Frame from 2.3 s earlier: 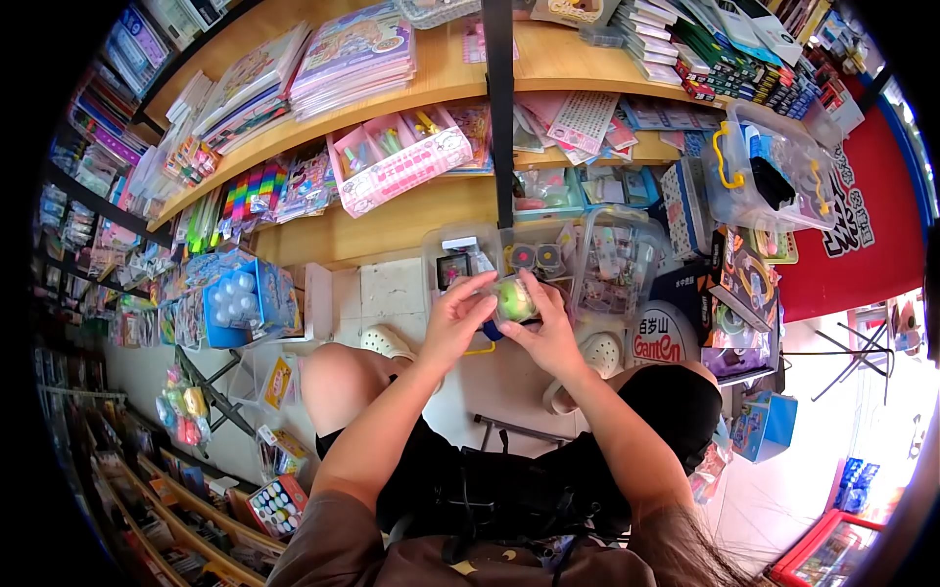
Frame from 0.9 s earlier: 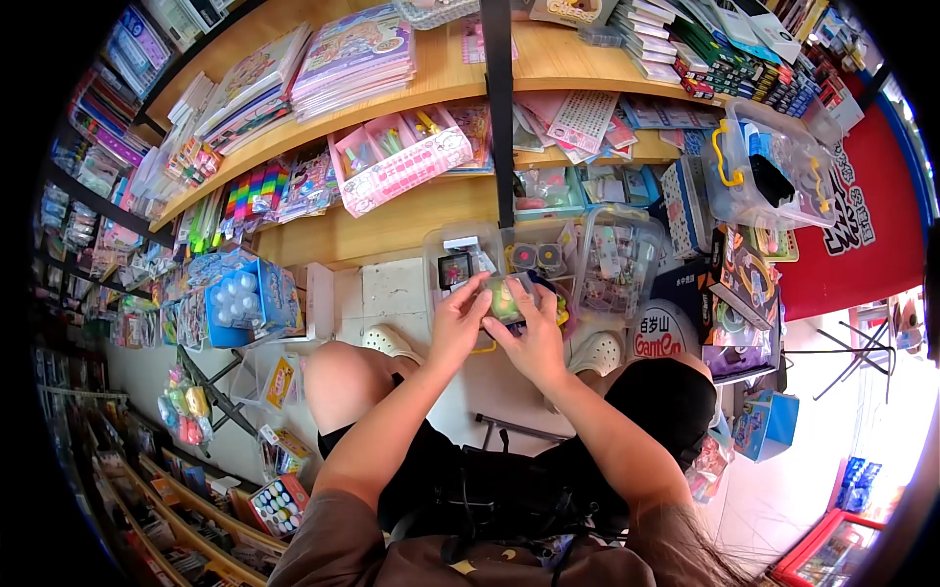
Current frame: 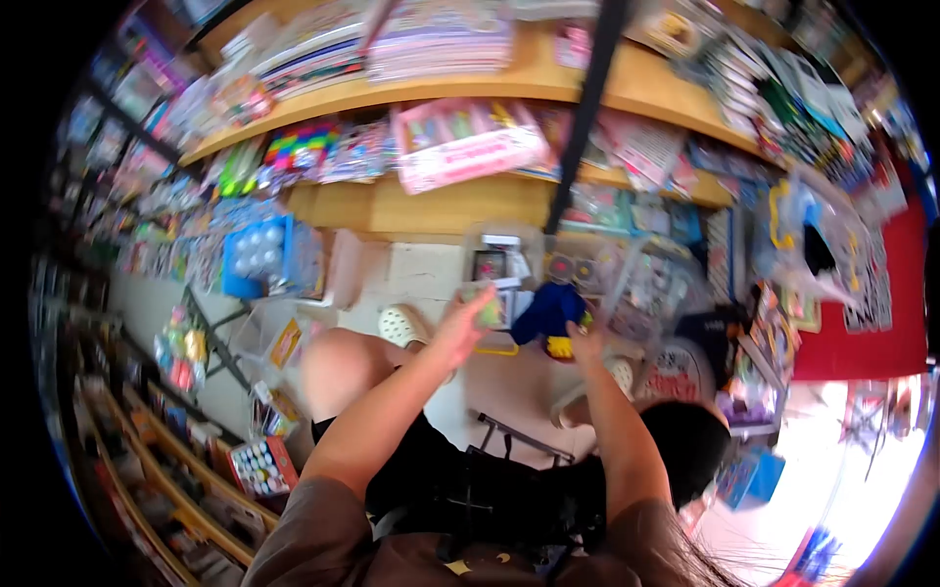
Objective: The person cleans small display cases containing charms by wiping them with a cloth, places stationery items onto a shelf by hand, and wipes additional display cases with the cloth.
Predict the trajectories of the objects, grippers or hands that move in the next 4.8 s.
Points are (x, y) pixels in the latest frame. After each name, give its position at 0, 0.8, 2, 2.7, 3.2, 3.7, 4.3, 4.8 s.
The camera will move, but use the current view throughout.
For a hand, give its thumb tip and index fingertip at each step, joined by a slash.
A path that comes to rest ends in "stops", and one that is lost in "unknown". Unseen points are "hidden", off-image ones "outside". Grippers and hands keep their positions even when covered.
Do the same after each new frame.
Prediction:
clear case with green charm: (489, 311) (493, 321) (533, 322) (544, 327) (535, 302) (529, 302) (542, 286) (540, 289)
blue cloth: (548, 313) (501, 307) (549, 283) (562, 302) (554, 336) (550, 320) (584, 301) (566, 305)
left hand: (489, 289)/(485, 285) (508, 288)/(521, 283) (521, 297)/(548, 292) (554, 361)/(534, 264) (537, 314)/(520, 279) (523, 278)/(536, 278) (519, 265)/(544, 274) (518, 271)/(549, 280)
right hand: (565, 322)/(582, 309) (532, 322)/(523, 307) (556, 292)/(561, 272) (560, 295)/(572, 283) (580, 286)/(567, 286) (559, 293)/(556, 288) (605, 268)/(615, 266) (574, 282)/(587, 274)

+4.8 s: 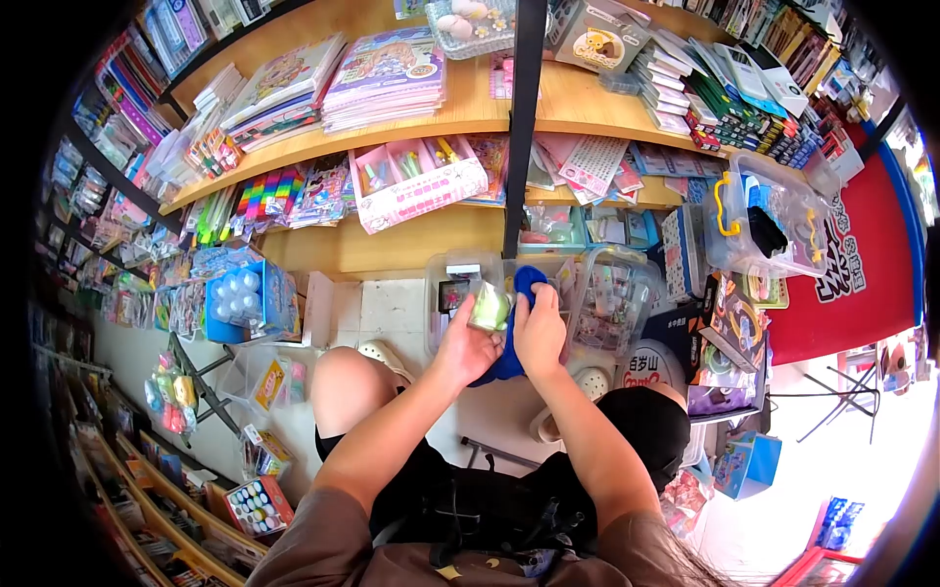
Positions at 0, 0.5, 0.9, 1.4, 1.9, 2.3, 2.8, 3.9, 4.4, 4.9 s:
clear case with green charm: (491, 308) (462, 305) (299, 279) (239, 336) (259, 329) (252, 327) (247, 312) (245, 343) hidden hidden
blue cloth: (517, 320) (516, 329) (489, 339) (484, 352) (480, 350) (487, 352) (484, 364) (577, 388) (554, 397) (551, 445)
left hand: (470, 294)/(500, 299) (434, 289)/(488, 297) (277, 275)/(307, 261) (248, 332)/(228, 339) (255, 334)/(249, 340) (257, 337)/(239, 336) (251, 327)/(237, 316) (561, 428)/(561, 399) (562, 384)/(562, 383) (587, 399)/(586, 397)
right hand: (521, 297)/(534, 289) (524, 294)/(535, 289) (498, 300)/(506, 293) (497, 321)/(504, 315) (492, 320)/(501, 315) (499, 324)/(507, 318) (494, 336)/(506, 328) (603, 363)/(595, 363) (582, 379)/(583, 373) (512, 432)/(506, 411)

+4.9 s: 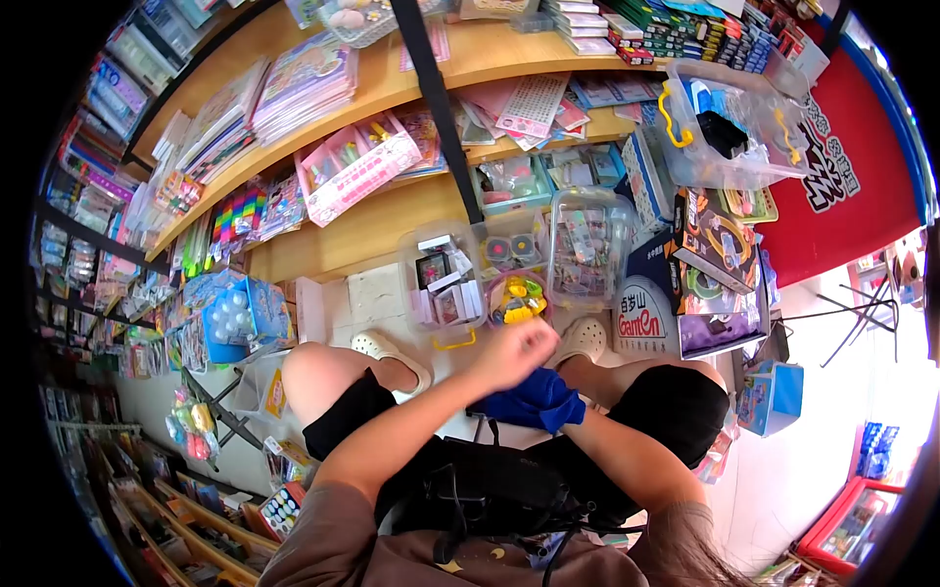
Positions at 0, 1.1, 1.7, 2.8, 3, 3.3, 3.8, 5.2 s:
blue cloth: (529, 401) (548, 329) (508, 335) (480, 320) (486, 329) (494, 346) (509, 350) (522, 342)
pink stationery packet: hidden (484, 323) (444, 336) (446, 325) (463, 318) (455, 313) hidden (326, 170)
left hand: (551, 344)/(551, 343) (444, 318)/(447, 325) (401, 311)/(433, 292) (433, 311)/(428, 298) (473, 322)/(454, 293) (453, 300)/(440, 287) (475, 317)/(465, 301) (311, 180)/(316, 185)
right hand: (482, 391)/(476, 372) (514, 301)/(515, 294) (470, 307)/(471, 300) (453, 298)/(451, 288) (457, 307)/(447, 296) (459, 326)/(457, 315) (487, 350)/(489, 339) (499, 325)/(500, 312)

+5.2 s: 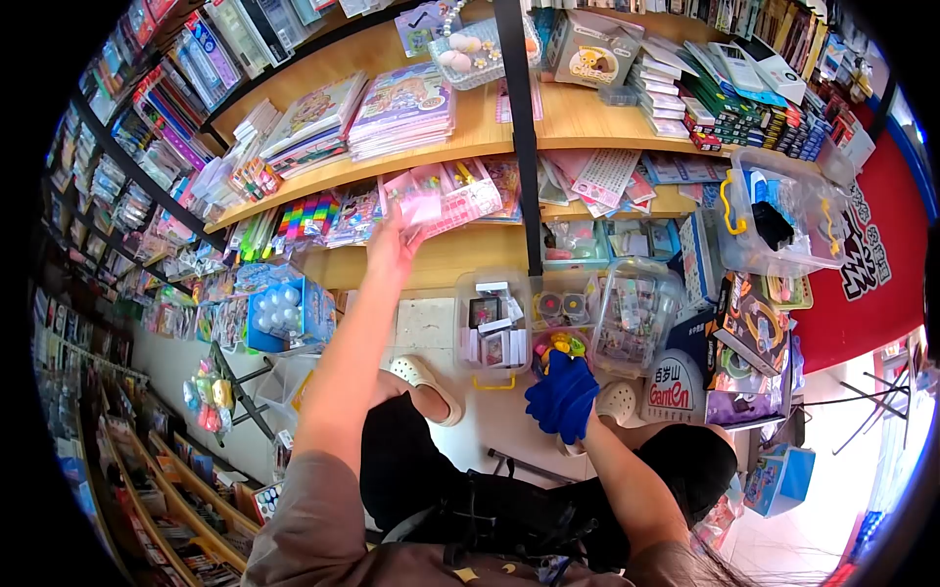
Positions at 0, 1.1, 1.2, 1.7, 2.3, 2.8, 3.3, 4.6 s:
blue cloth: (562, 395) (565, 394) (564, 394) (522, 373) (516, 402) (508, 381) (544, 418) (506, 356)
left hand: (400, 206)/(403, 211) outside/(587, 557) outside/(584, 550) (537, 564)/(557, 492) (486, 356)/(482, 360) (413, 313)/(416, 318) (494, 351)/(523, 377) (425, 326)/(428, 306)
right hand: (545, 375)/(548, 363) (549, 393)/(564, 373) (552, 406)/(566, 386) (518, 416)/(519, 387) (504, 408)/(497, 373) (541, 381)/(533, 363) (543, 375)/(530, 369) (568, 362)/(572, 349)

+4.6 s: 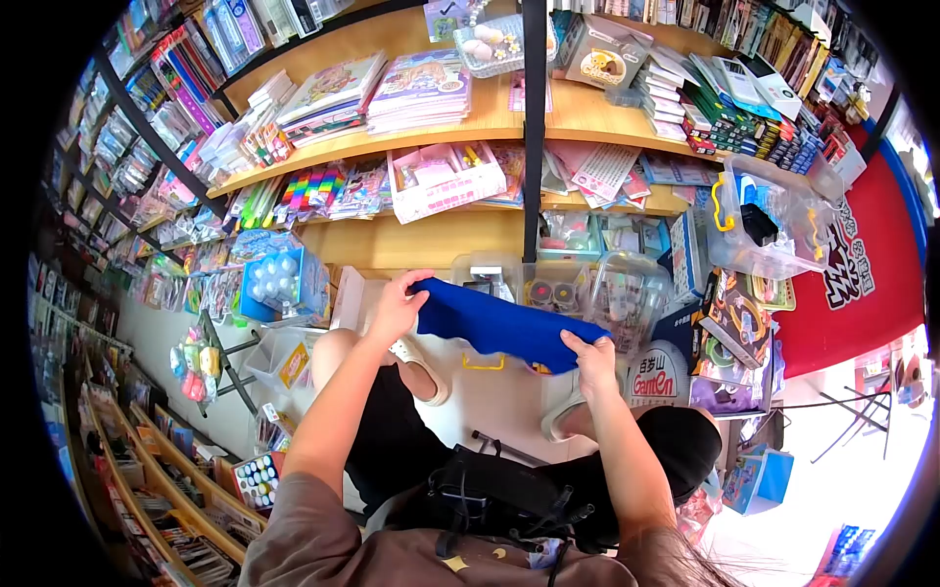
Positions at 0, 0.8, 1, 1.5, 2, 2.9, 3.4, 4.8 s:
blue cloth: (504, 326) (523, 323) (563, 350) (592, 390) (543, 375) (548, 378) (585, 375) (569, 336)
left hand: (427, 293)/(432, 274) (437, 309)/(439, 296) (490, 386)/(497, 373) (617, 431)/(624, 427) (556, 334)/(551, 322) (519, 288)/(529, 290) (519, 327)/(526, 329) (480, 338)/(477, 328)
right hand: (562, 335)/(566, 324) (605, 331)/(615, 322) (633, 320)/(639, 311) (566, 339)/(563, 319) (556, 347)/(533, 343) (543, 378)/(521, 363) (557, 369)/(557, 339) (543, 327)/(546, 314)

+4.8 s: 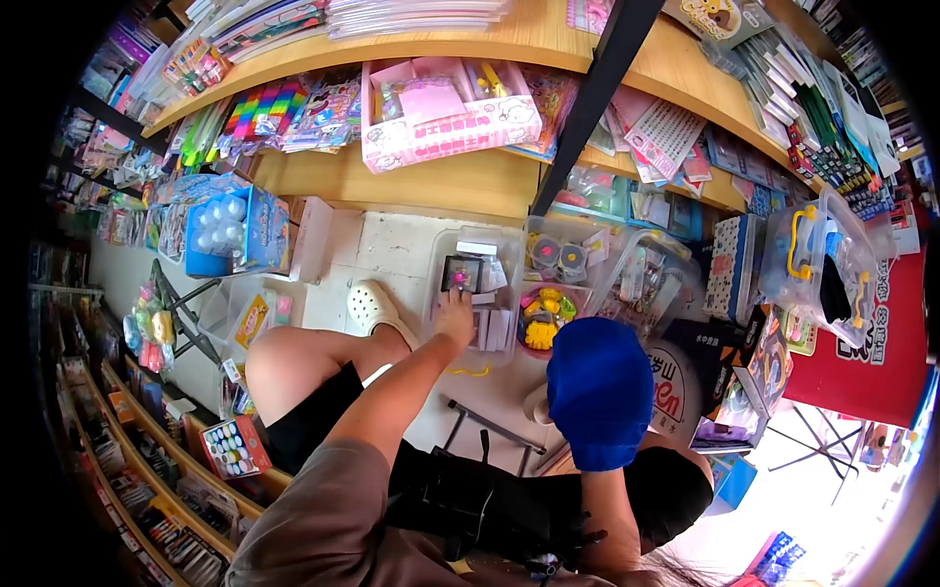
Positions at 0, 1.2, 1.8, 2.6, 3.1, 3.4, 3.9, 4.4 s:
blue cloth: (599, 389) (583, 376) (591, 420) (540, 281) (530, 366) (536, 364) (523, 288) (601, 276)
white-framed charm display case: (476, 327) (476, 327) (494, 317) (512, 309) (526, 303) (514, 283) (525, 291) (537, 300)
left hand: (469, 313)/(466, 299) (463, 306)/(465, 295) (483, 286)/(496, 280) (529, 217)/(567, 236) (570, 284)/(545, 213) (549, 282)/(510, 194) (534, 288)/(495, 179) (553, 364)/(530, 220)
right hand: (567, 368)/(573, 349) (556, 352)/(562, 341) (568, 391)/(568, 386) (540, 290)/(536, 272) (543, 297)/(533, 320) (567, 302)/(538, 306) (529, 251)/(553, 229) (644, 220)/(604, 224)

